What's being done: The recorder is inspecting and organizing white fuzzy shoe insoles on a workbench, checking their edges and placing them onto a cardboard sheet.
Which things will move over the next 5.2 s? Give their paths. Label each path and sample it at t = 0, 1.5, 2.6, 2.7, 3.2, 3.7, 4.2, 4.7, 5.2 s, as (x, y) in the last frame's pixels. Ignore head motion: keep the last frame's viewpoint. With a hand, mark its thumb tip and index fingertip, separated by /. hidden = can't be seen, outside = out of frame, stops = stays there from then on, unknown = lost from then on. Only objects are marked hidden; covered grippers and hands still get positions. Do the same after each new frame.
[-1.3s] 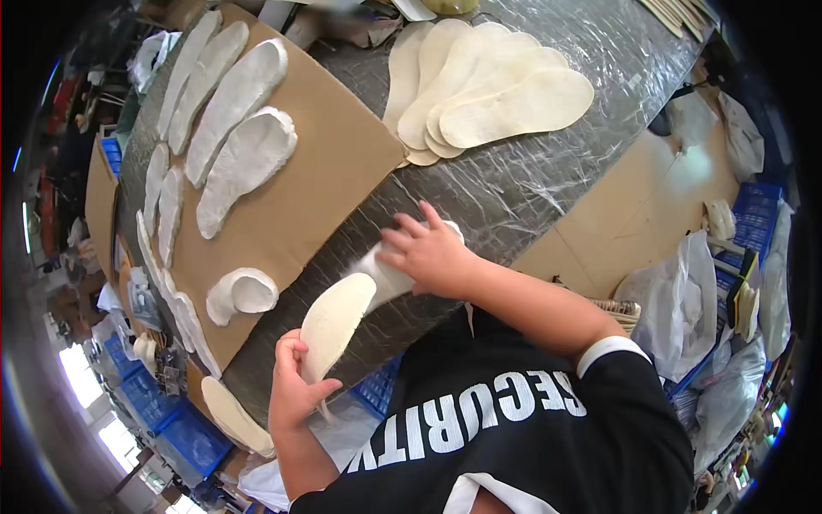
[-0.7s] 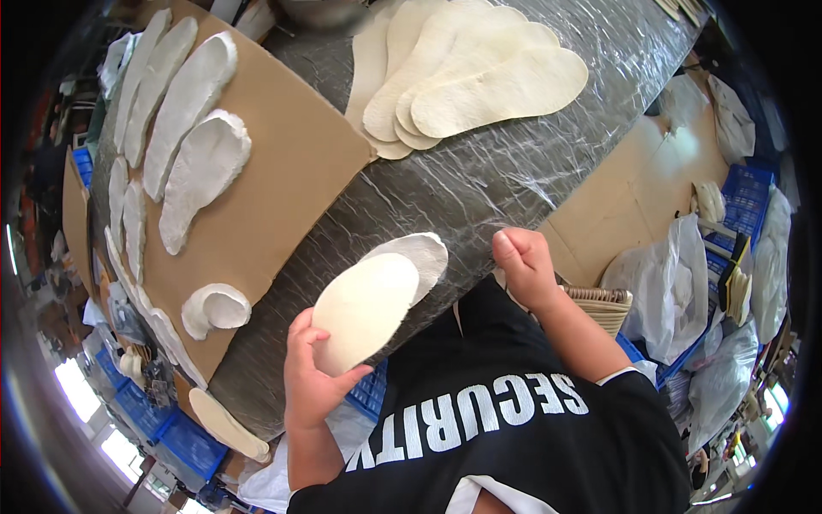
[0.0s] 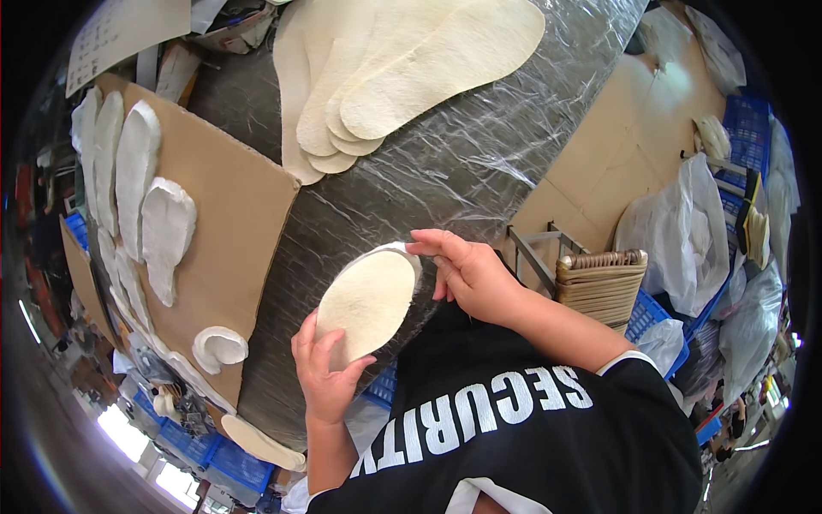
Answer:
smooth cream insole: (366, 306) (359, 302) (356, 286) (357, 285) (356, 303) (357, 304) (365, 304) (370, 294) (365, 294)
white fuzzy insole: (408, 253) (409, 255) (408, 261) (408, 261) (362, 278) (322, 293) (333, 291) stops
left hand: (375, 361)/(341, 334) (366, 355)/(336, 324) (362, 341)/(334, 312) (363, 341)/(334, 311) (371, 341)/(341, 312) (362, 348)/(325, 316) (343, 327)/(327, 326) (345, 313)/(334, 316) (344, 306)/(335, 311)
right hand: (438, 260)/(411, 236) (438, 264)/(407, 227) (437, 274)/(430, 253) (437, 273)/(429, 248) (404, 310)/(314, 285) (425, 304)/(338, 276) (438, 305)/(351, 268) (435, 311)/(353, 259) (424, 317)/(337, 272)

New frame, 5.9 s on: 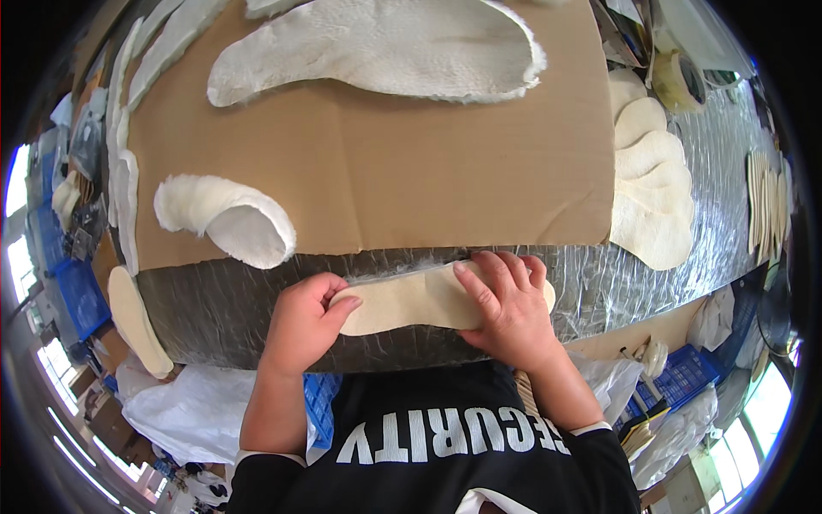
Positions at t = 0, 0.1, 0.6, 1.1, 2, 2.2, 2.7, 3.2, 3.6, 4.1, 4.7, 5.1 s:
smooth cream insole: (434, 298) (433, 297) (407, 299) (415, 294) (416, 296) (416, 297) (412, 297) (411, 298) (402, 314) (398, 317) (391, 315) (400, 342)
white fuzzy insole: (398, 272) (397, 270) (382, 272) (376, 277) (395, 270) (394, 269) (391, 273) (391, 273) (387, 306) (390, 305) (369, 347) (392, 354)
left hand: (351, 303)/(343, 297) (356, 298)/(347, 292) (366, 295)/(359, 281) (353, 285)/(357, 276) (371, 296)/(374, 300) (371, 297)/(374, 301) (367, 303)/(365, 305) (383, 322)/(369, 317) (373, 341)/(352, 332) (369, 333)/(352, 323) (318, 300)/(330, 293) (356, 388)/(303, 312)
right hand: (466, 328)/(450, 266) (469, 327)/(455, 263) (421, 342)/(392, 279) (416, 327)/(390, 266) (424, 324)/(401, 267) (425, 323)/(401, 267) (421, 319)/(393, 269) (413, 324)/(390, 271) (400, 333)/(388, 291) (401, 326)/(398, 290) (428, 356)/(374, 287) (418, 395)/(371, 331)

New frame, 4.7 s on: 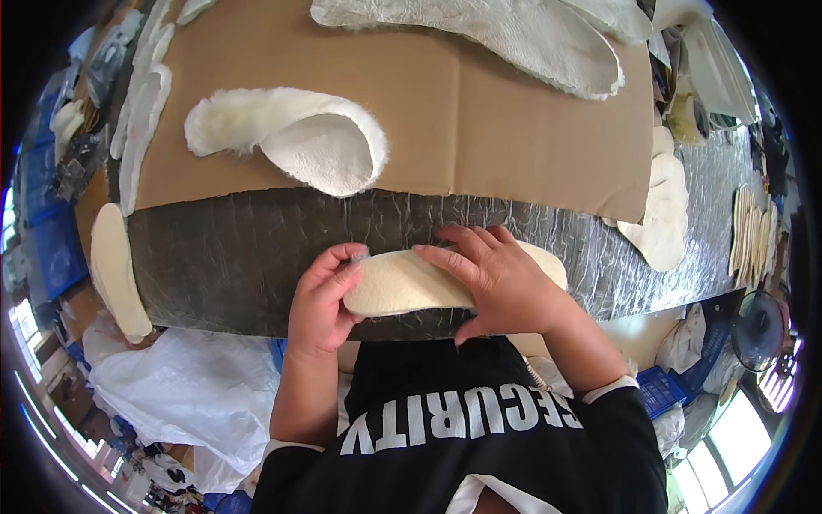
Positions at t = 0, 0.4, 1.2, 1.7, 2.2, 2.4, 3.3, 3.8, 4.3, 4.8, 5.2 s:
smooth cream insole: (430, 280) (442, 311) (465, 347) (459, 309) (467, 294) (468, 289) (499, 242) (468, 232) (513, 300) (574, 301) (256, 273)
white fuzzy insole: (405, 312) (431, 319) (466, 364) (448, 324) (463, 307) (464, 308) hidden hidden (515, 300) (576, 298) (503, 294)
left hand: (351, 259)/(363, 254) (407, 348)/(359, 257) (419, 337)/(410, 320) (408, 310)/(402, 309) (418, 310)/(419, 306) (414, 309)/(420, 304) (416, 267)/(421, 242) (439, 237)/(453, 184) (479, 332)/(481, 287) (495, 359)/(519, 313) (447, 369)/(469, 312)
right hand: (460, 328)/(423, 248) (457, 363)/(405, 297) (487, 363)/(417, 349) (476, 336)/(459, 313) (513, 306)/(502, 280) (515, 303)/(505, 281) (527, 272)/(522, 258) (471, 207)/(479, 173) (574, 257)/(583, 220) (641, 224)/(643, 202) (588, 199)/(591, 167)

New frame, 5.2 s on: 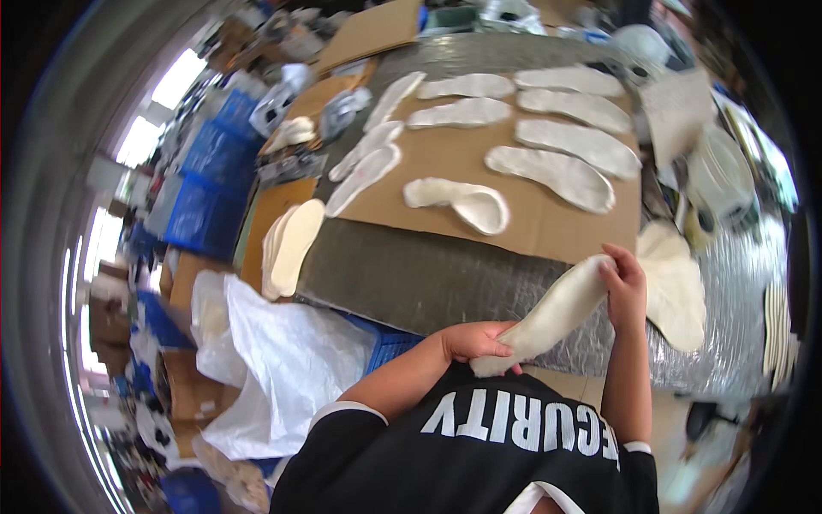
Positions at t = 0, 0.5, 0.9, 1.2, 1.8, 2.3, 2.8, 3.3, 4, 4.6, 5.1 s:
smooth cream insole: (420, 271) (298, 237) (296, 247) stops
curled white fuzzy insole: (459, 202) (459, 202) (458, 202) (467, 215) (500, 286) (560, 286) (576, 308) (559, 321) (535, 319) (503, 314) (530, 307)
left hand: (508, 358)/(529, 337) (298, 282)/(283, 261) (421, 214)/(421, 203) (416, 217)/(415, 212) (443, 279)/(449, 278) (507, 304)/(511, 297) (521, 311)/(534, 305) (517, 328)/(535, 324) (492, 309)/(492, 298) (458, 305)/(451, 290) (477, 294)/(471, 288)
right hand: (599, 265)/(601, 248) (515, 249)/(518, 242) (514, 221)/(523, 222) (520, 238)/(525, 239) (559, 306)/(560, 304) (596, 319)/(597, 316) (648, 334)/(649, 333) (567, 317)/(561, 307) (552, 333)/(557, 321) (526, 340)/(534, 335) (570, 346)/(572, 336)

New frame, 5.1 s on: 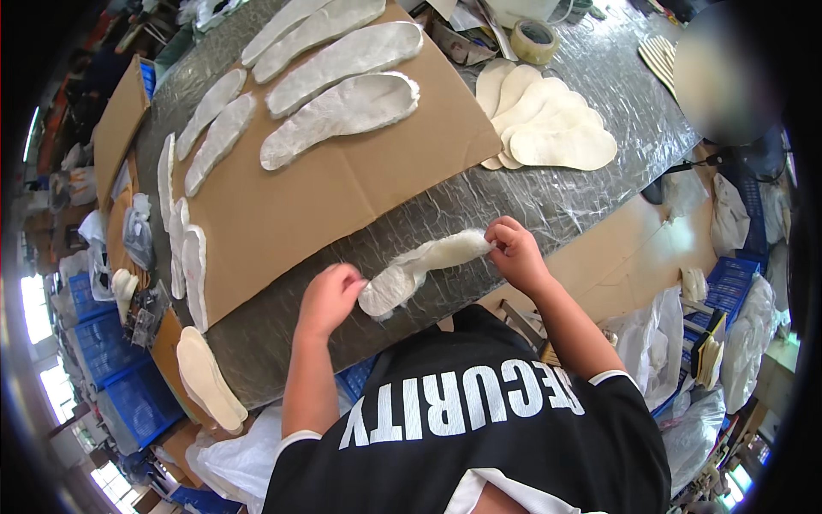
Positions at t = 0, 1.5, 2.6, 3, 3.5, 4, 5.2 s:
curled white fuzzy insole: (420, 263) (437, 269) (464, 261) (451, 248) (449, 258) (428, 259) (437, 257)
left hand: (366, 287)/(356, 286) (437, 243)/(438, 234) (425, 262)/(419, 265) (419, 258)/(414, 263) (420, 256)/(418, 265) (379, 260)/(378, 259) (415, 268)/(428, 248)
right hand: (491, 253)/(484, 244) (457, 283)/(457, 279) (487, 296)/(478, 288) (486, 280)/(493, 250) (460, 293)/(457, 286) (447, 297)/(435, 280) (446, 294)/(440, 276)

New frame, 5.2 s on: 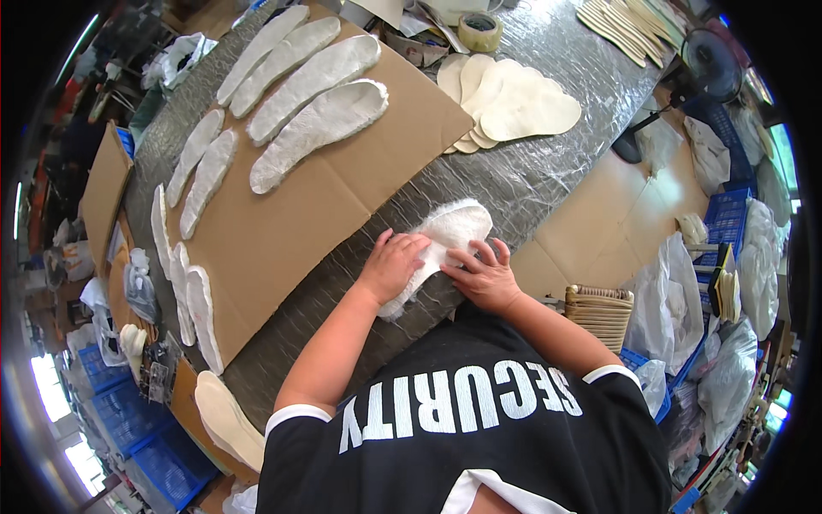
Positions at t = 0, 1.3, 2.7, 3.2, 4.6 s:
curled white fuzzy insole: (437, 247) (406, 260) (386, 259) (386, 259) (422, 235)
smooth cream insole: (532, 117) (532, 117) (561, 125) (680, 158) (396, 270)
left hand: (418, 267)/(426, 244) (357, 337)/(363, 317) (463, 140)/(463, 135) (495, 137)/(488, 137) (382, 318)/(367, 272)
right hand: (455, 286)/(444, 269) (454, 263)/(446, 205) (519, 156)/(512, 146) (689, 192)/(700, 188) (454, 261)/(439, 245)

